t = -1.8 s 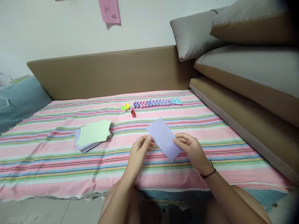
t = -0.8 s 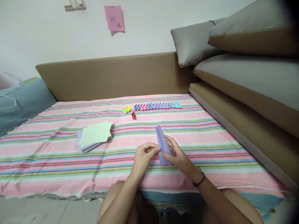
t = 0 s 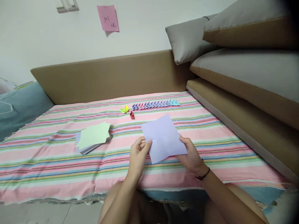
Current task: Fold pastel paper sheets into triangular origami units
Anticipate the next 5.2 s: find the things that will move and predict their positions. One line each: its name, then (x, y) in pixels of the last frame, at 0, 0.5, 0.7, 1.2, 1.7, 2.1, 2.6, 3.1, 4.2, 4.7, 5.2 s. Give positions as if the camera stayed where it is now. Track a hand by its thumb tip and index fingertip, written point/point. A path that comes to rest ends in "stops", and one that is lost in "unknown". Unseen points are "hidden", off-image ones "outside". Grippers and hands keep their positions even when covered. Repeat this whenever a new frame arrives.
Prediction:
lavender paper sheet: (164, 138) (161, 143) (162, 143) (170, 141) (173, 133) (172, 135) (165, 127) (170, 130) (172, 132) (174, 133) (173, 135)
left hand: (153, 140)/(152, 139) (153, 138)/(159, 141) (163, 141)/(162, 140) (169, 147)/(167, 145) (167, 145)/(156, 128) (169, 159)/(171, 141) (162, 143)/(162, 136) (166, 146)/(162, 132) (162, 142)/(160, 136) (165, 143)/(164, 139) (165, 143)/(164, 140)
right hand: (179, 135)/(169, 137) (169, 142)/(165, 137) (169, 141)/(168, 136) (175, 136)/(175, 139) (172, 139)/(175, 142) (174, 138)/(174, 137) (172, 144)/(179, 122) (174, 141)/(173, 143) (173, 142)/(180, 133) (171, 142)/(181, 127) (171, 143)/(180, 128)

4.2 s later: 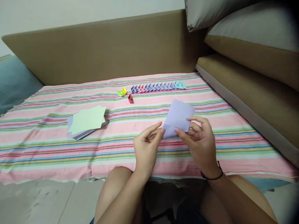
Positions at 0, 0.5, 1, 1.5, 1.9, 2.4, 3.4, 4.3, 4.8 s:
lavender paper sheet: (177, 119) (180, 120) (178, 122) (177, 122) (176, 123) (174, 123) (176, 123) (174, 141) (176, 143)
left hand: (165, 131)/(161, 123) (168, 132)/(167, 127) (168, 132)/(167, 128) (169, 132)/(168, 128) (169, 132)/(168, 130) (168, 131)/(167, 129) (168, 132)/(165, 129) (172, 136)/(166, 130) (171, 135)/(170, 133)
right hand: (179, 131)/(188, 120) (176, 131)/(188, 114) (175, 132)/(188, 114) (175, 132)/(187, 114) (175, 132)/(185, 114) (174, 133)/(176, 121) (174, 130)/(173, 124) (175, 139)/(176, 140) (176, 138)/(177, 139)

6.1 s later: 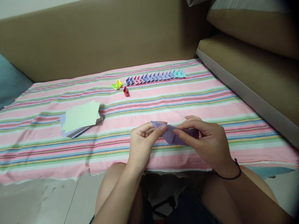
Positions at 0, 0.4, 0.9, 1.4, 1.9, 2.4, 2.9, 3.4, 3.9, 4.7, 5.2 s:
left hand: (166, 127)/(167, 125) (166, 130)/(163, 125) (164, 126)/(162, 122) (164, 126)/(163, 123) (161, 123)/(160, 125) (162, 123)/(160, 125) (157, 121)/(156, 122) (154, 122)/(155, 122) (145, 118)/(149, 123) (154, 121)/(154, 119) (158, 123)/(159, 122)

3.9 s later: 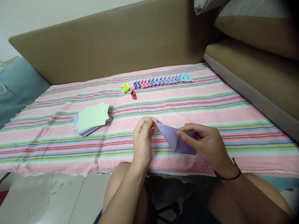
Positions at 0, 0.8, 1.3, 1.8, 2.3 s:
left hand: (153, 120)/(157, 124) (162, 122)/(162, 121) (166, 125)/(166, 124) (161, 121)/(162, 121) (156, 122)/(157, 121)

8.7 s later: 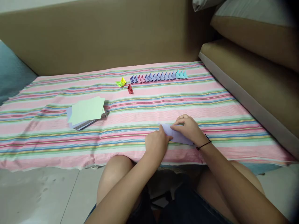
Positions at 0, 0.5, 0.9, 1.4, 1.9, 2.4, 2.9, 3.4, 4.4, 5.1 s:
lavender paper sheet: (177, 134) (176, 134) (176, 135) (175, 134) (176, 127) (172, 126) (172, 115) (161, 122) (170, 123) (162, 127)
left hand: (171, 137)/(160, 127) (171, 136)/(156, 124) (170, 136)/(159, 128) (170, 137)/(157, 125) (168, 123)/(167, 127) (162, 122)/(165, 124) (159, 116)/(160, 114) (161, 122)/(164, 121) (165, 121)/(167, 116) (162, 118)/(164, 117)
right hand: (172, 126)/(172, 127) (172, 126)/(171, 127) (172, 126)/(171, 127) (171, 126)/(171, 127) (176, 117)/(175, 120) (176, 118)/(176, 123) (179, 116)/(178, 118) (172, 127)/(164, 121) (182, 115)/(179, 115) (177, 128)/(168, 127)

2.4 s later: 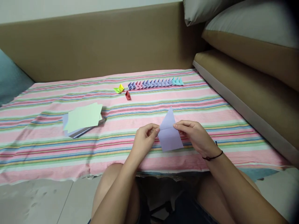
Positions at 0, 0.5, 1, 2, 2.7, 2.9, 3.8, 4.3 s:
lavender paper sheet: (170, 133) (170, 122) (159, 129) (168, 129) (160, 134) (160, 136) (158, 136) (161, 133)
left hand: (160, 129)/(163, 131) (157, 123)/(158, 120) (159, 129)/(162, 127) (163, 128)/(164, 123) (160, 125)/(162, 124) (159, 124)/(159, 129) (157, 123)/(161, 126) (159, 125)/(157, 125)
right hand: (174, 125)/(174, 130) (176, 123)/(175, 125) (170, 134)/(162, 128) (179, 122)/(177, 122) (175, 135)/(166, 134) (174, 137)/(165, 137) (173, 138)/(162, 137) (168, 133)/(167, 116)

